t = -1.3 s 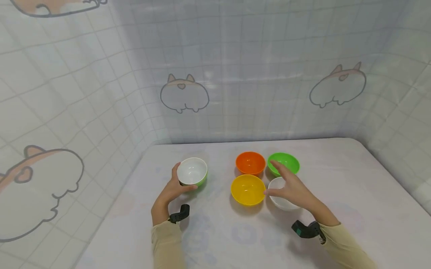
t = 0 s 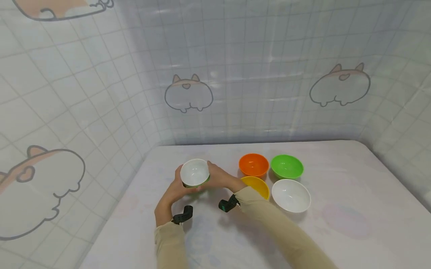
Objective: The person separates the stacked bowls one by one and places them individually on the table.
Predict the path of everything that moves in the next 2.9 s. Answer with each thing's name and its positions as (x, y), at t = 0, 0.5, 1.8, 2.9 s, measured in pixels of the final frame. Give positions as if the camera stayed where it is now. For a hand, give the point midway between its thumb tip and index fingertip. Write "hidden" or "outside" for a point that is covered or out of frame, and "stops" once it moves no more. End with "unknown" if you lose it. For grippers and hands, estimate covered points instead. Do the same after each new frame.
white bowl: (195, 173) (194, 172) (202, 165) (249, 188)
right hand: (193, 176) (193, 176) (201, 168) (250, 192)

